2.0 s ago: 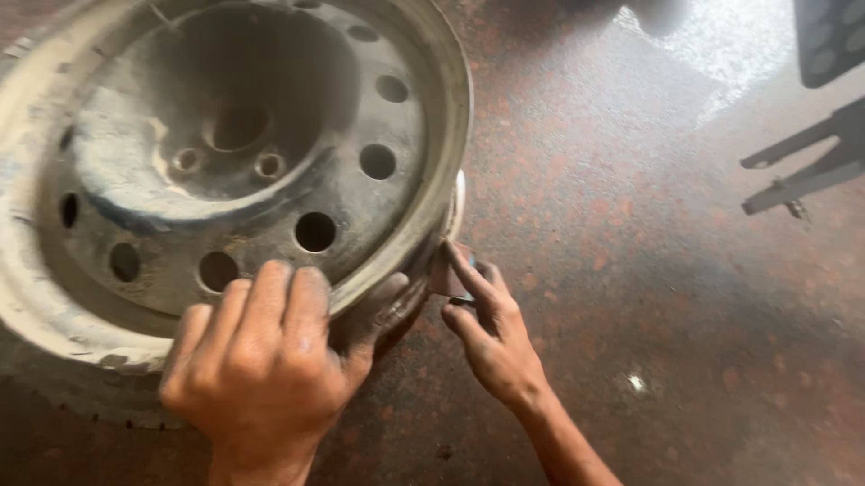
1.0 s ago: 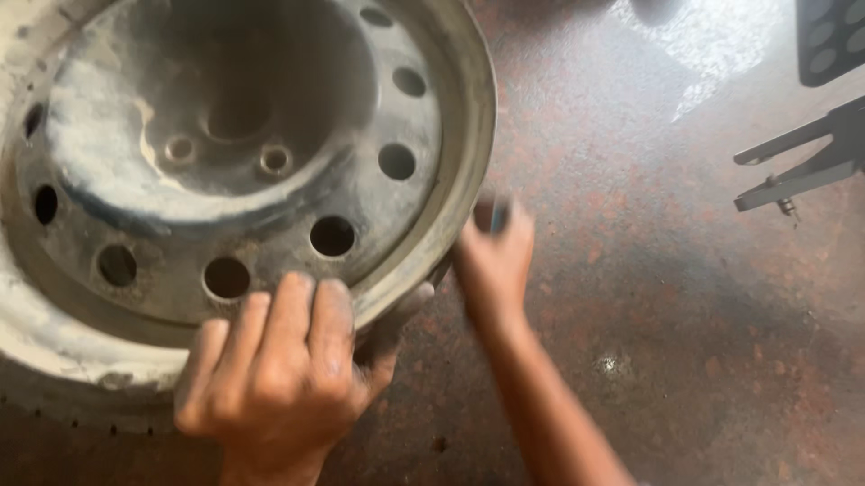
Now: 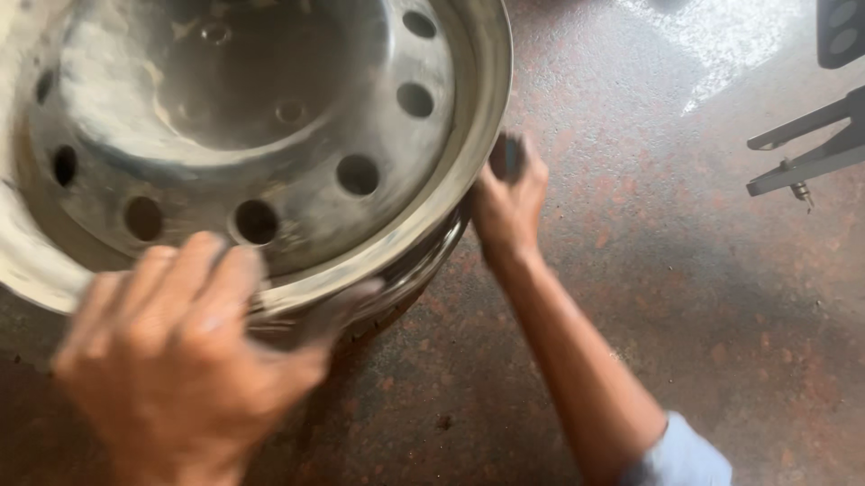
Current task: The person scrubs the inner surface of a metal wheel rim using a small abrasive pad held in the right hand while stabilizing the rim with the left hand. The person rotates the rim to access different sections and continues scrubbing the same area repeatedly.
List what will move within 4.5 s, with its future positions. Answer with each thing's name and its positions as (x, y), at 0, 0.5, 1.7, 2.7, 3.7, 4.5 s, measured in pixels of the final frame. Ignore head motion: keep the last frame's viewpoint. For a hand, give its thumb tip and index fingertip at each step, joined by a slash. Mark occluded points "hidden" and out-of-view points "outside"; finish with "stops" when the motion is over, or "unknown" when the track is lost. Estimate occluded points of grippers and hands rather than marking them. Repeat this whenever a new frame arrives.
steel wheel rim: (246, 97) (247, 108) (250, 91) (239, 78) (244, 88) (245, 89)
small brown abrasive pad: (506, 157) (452, 266) hidden hidden (520, 235) (505, 170)
left hand: (343, 304)/(226, 278) (405, 241)/(291, 259) (389, 277)/(287, 276) (393, 230)/(276, 249) (387, 296)/(304, 287) (337, 311)/(302, 281)
right hand: (473, 150)/(478, 153) (465, 272)/(451, 238) (464, 158)/(454, 144) (471, 231)/(440, 175) (526, 263)/(533, 213) (469, 155)/(473, 160)

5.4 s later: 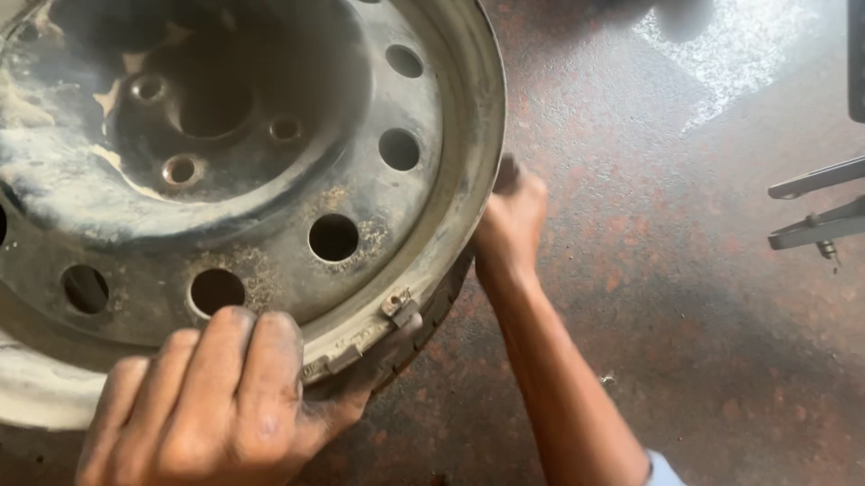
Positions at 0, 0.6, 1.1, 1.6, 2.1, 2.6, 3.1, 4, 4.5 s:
steel wheel rim: (216, 128) (207, 130) (207, 136) (216, 144) (170, 127) (156, 126) (164, 163) (239, 175) (526, 164)
small brown abrasive pad: (506, 174) (507, 173) (512, 180) (504, 265) (507, 176) (495, 215) (366, 406) hidden hidden
left hand: (352, 380)/(268, 337) (369, 384)/(253, 336) (370, 367)/(237, 343) (352, 370)/(202, 365) (372, 327)/(231, 374) (382, 356)/(266, 296) (259, 423)/(177, 336) outside outside
right hand: (457, 184)/(465, 179) (451, 170)/(465, 168) (471, 191)/(480, 203) (465, 247)/(468, 246) (459, 169)/(463, 177) (456, 203)/(465, 211) (350, 363)/(369, 369) (540, 241)/(510, 236) (580, 206)/(570, 191)

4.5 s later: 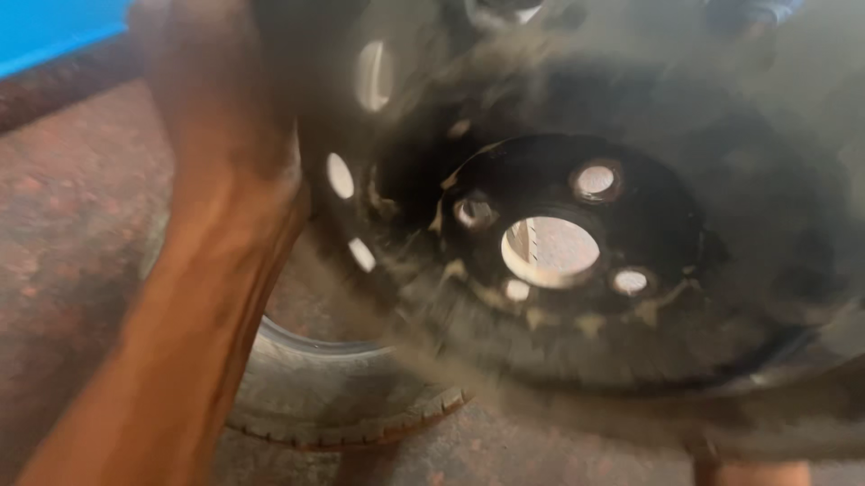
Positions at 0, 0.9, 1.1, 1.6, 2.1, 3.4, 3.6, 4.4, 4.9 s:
steel wheel rim: (568, 216) (333, 242) (319, 236) (351, 239) (363, 234) (375, 243) (378, 245) (377, 232) (369, 235)
small brown abrasive pad: hidden (555, 134) (618, 177) (539, 309) (543, 307) (531, 334) (538, 280) (519, 344) (536, 293)
left hand: (238, 115)/(191, 173) (452, 356)/(392, 332) (467, 376)/(426, 355) (506, 337)/(453, 332) (498, 326)/(445, 357) (489, 340)/(431, 368) (477, 352)/(416, 389) (483, 332)/(424, 368) (483, 346)/(423, 378)
right hand: (610, 243)/(600, 231) (610, 123)/(574, 128) (568, 193)/(632, 156) (509, 286)/(537, 284) (506, 301)/(509, 300) (510, 299)/(512, 301) (515, 276)/(528, 270) (486, 331)/(492, 332) (515, 274)/(517, 272)

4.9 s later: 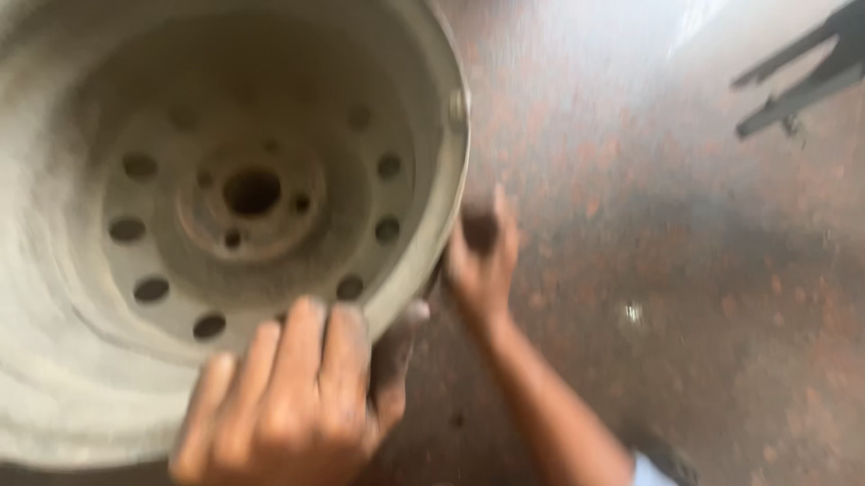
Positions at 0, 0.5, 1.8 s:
steel wheel rim: (219, 196) (211, 211) (201, 215)
small brown abrasive pad: (478, 229) (496, 191) hidden
left hand: (398, 310)/(335, 360) (390, 322)/(353, 287) (412, 319)/(350, 299)
right hand: (452, 212)/(455, 209) (484, 188)/(479, 170) (445, 288)/(432, 253)

